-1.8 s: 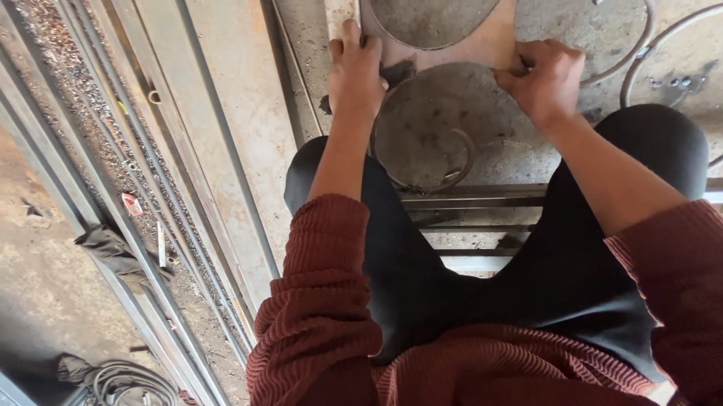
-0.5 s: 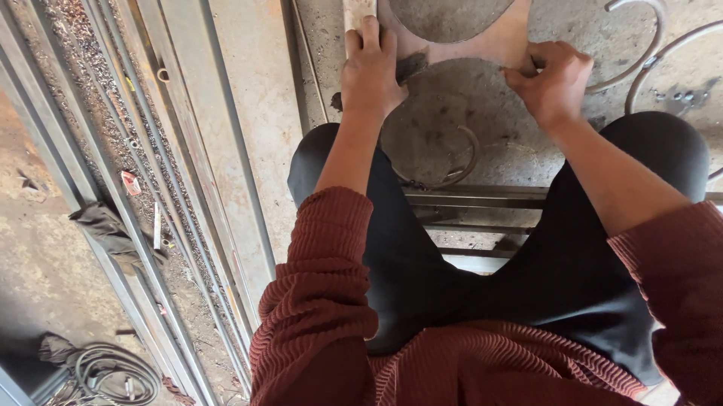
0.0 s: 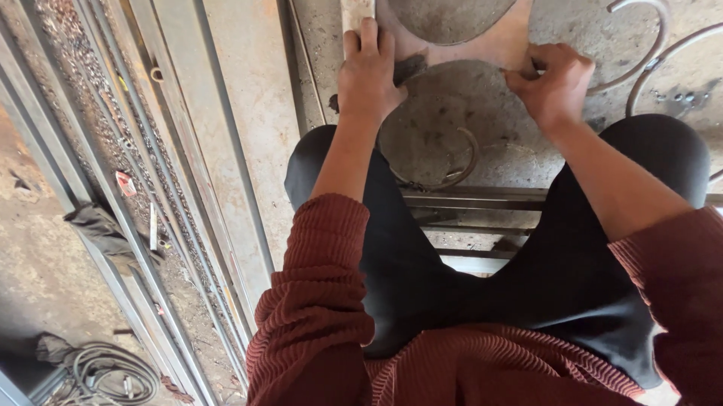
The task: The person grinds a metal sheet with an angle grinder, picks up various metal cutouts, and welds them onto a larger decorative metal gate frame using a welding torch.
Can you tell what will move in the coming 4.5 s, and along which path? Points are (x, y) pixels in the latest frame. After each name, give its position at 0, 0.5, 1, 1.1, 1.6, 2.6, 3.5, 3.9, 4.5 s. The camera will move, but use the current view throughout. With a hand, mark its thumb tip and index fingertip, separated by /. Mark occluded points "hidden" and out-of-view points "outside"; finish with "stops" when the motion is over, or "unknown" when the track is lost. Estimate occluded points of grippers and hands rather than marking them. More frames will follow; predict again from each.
curved sheet metal cutout: (458, 52) (456, 51) (460, 52) (459, 52) (460, 50) (461, 52) (460, 52) (455, 52) (476, 48)
tattered dark rag: (406, 69) (405, 68) (407, 70) (406, 70) (407, 69) (407, 68) (407, 68) (406, 68) (463, 28)
left hand: (398, 90)/(384, 35) (397, 90)/(384, 39) (401, 93)/(386, 40) (402, 92)/(385, 42) (403, 94)/(387, 42) (397, 91)/(385, 39) (397, 90)/(383, 36) (398, 90)/(384, 38) (465, 40)/(461, 10)
right hand: (513, 75)/(528, 58) (508, 77)/(525, 54) (537, 54)/(545, 36) (511, 71)/(530, 43) (515, 80)/(525, 57) (513, 79)/(518, 58) (505, 43)/(519, 33) (501, 41)/(514, 36) (500, 37)/(513, 36)

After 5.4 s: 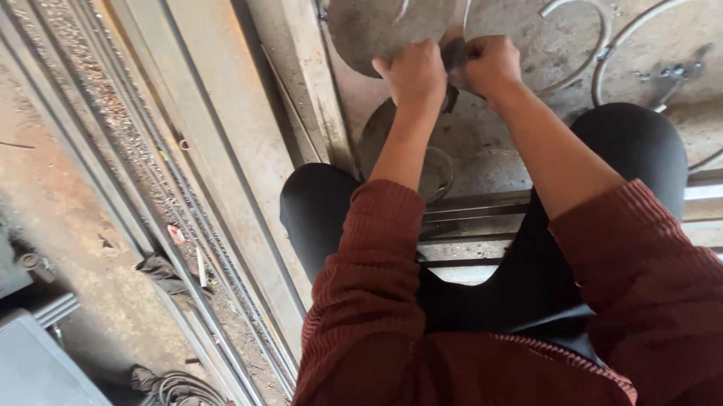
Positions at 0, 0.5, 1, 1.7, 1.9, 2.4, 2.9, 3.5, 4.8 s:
tattered dark rag: (451, 62) (447, 54) (452, 44) (457, 48) (456, 46) (454, 49) (432, 60) (408, 72) (430, 63)
left hand: (428, 59)/(430, 63) (441, 71)/(428, 59) (434, 51)/(437, 54) (442, 58)/(448, 60) (443, 59)/(448, 62) (438, 61)/(440, 60) (334, 68)/(318, 46) (432, 67)/(431, 61) (427, 59)/(407, 27)
right hand: (460, 62)/(462, 55) (555, 43)/(571, 36) (468, 87)/(475, 86) (476, 86)/(476, 88) (477, 87)/(474, 87) (471, 88)/(473, 85) (469, 93)/(470, 83) (473, 89)/(473, 92) (470, 91)/(477, 79)

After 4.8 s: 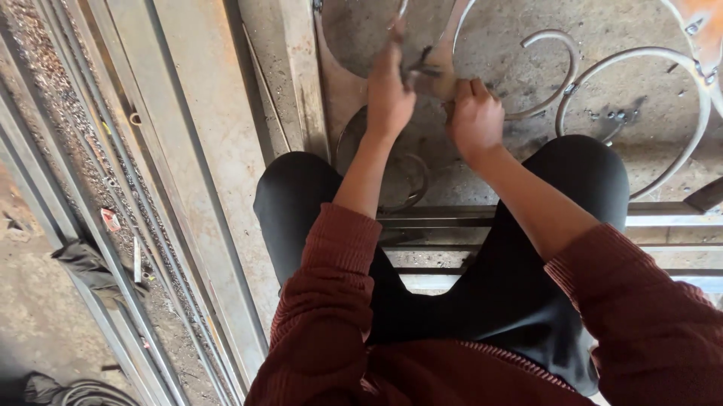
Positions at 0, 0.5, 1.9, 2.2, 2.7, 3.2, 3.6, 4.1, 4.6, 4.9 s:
curved sheet metal cutout: (401, 88) (400, 94) (416, 39) (406, 43) (407, 47) (409, 52) (396, 80) stops
tattered dark rag: (418, 73) (426, 80) (396, 68) (374, 68) (366, 67) (399, 65) (421, 63) (425, 70) stops
welding electrode holder: hidden hidden outside outside outside outside (540, 380) (703, 173) outside (609, 84)
left hand: (415, 69)/(401, 34) (437, 83)/(415, 36) (420, 56)/(406, 47) (414, 47)/(389, 45) (406, 51)/(380, 43) (410, 55)/(400, 48) (430, 73)/(410, 63) (435, 76)/(410, 63) (435, 75)/(405, 56) (437, 78)/(408, 62)
right hand: (450, 106)/(459, 96) (450, 107)/(456, 98) outside outside outside outside (531, 370)/(541, 364) (561, 251)/(566, 244) outside (602, 88)/(612, 63)

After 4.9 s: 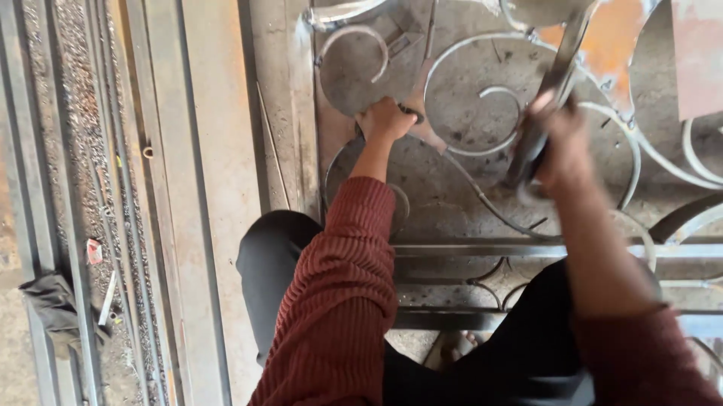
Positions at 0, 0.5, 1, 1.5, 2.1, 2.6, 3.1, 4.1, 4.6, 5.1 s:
welding electrode holder: (548, 107) (473, 126) (473, 127) (472, 131) (471, 126) (470, 125) (469, 124) (503, 121) (509, 135) (501, 206)
right hand: (539, 101)/(547, 91) (438, 147)/(479, 127) (439, 143)/(477, 121) (437, 153)/(476, 126) (440, 147)/(471, 121) (437, 152)/(470, 125) (436, 152)/(470, 118) (468, 127)/(506, 111) (475, 143)/(510, 123) (464, 217)/(494, 198)

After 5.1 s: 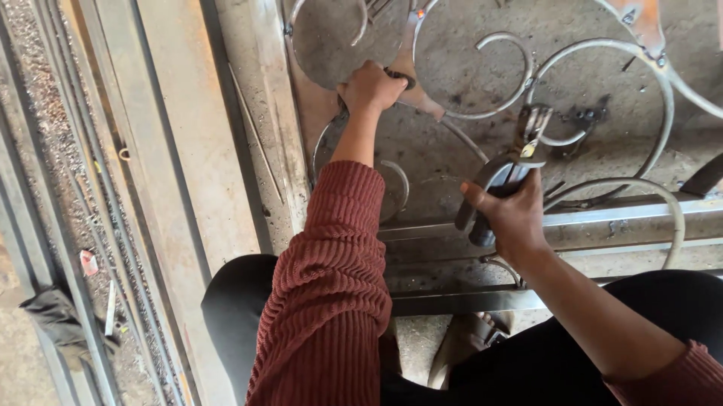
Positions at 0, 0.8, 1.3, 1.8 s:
welding electrode holder: (508, 173) (493, 182) (491, 181) (571, 130)
right hand: (466, 190)/(500, 164) (456, 201)/(477, 178) (454, 195)/(479, 174) (527, 145)/(561, 125)

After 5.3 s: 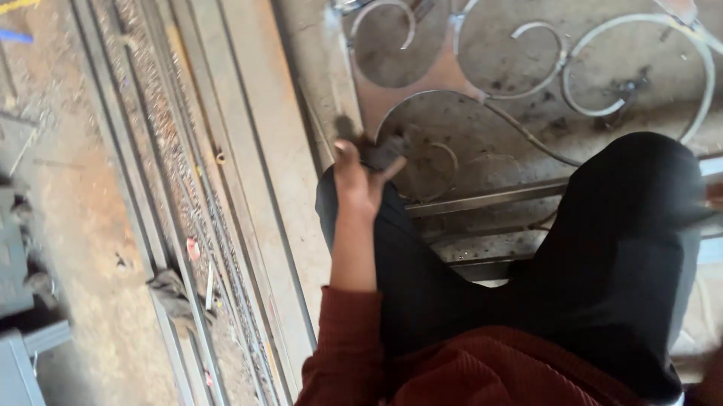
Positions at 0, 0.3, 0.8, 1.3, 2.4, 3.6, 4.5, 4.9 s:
tattered dark rag: (376, 149) (334, 182) (333, 212) (461, 219) (275, 78) (317, 96) (320, 107) (316, 104)
welding electrode holder: hidden hidden (657, 328) (657, 328) (657, 330) outside (396, 87) (391, 84)
short steel pipe: hidden (360, 203) (395, 151) (405, 208) (277, 92) (323, 96) (325, 105) (325, 98)
left hand: (336, 140)/(345, 127) (255, 220)/(304, 151) (324, 204)/(318, 183) (476, 224)/(390, 164) (300, 81)/(257, 67) (334, 95)/(315, 85) (338, 101)/(321, 92) (337, 103)/(319, 93)
right hand: (655, 183)/(654, 170) (398, 223)/(411, 204) (414, 204)/(427, 185) (421, 245)/(420, 216) (637, 330)/(660, 337) (469, 17)/outside (383, 122)/(408, 77) (379, 126)/(405, 79)

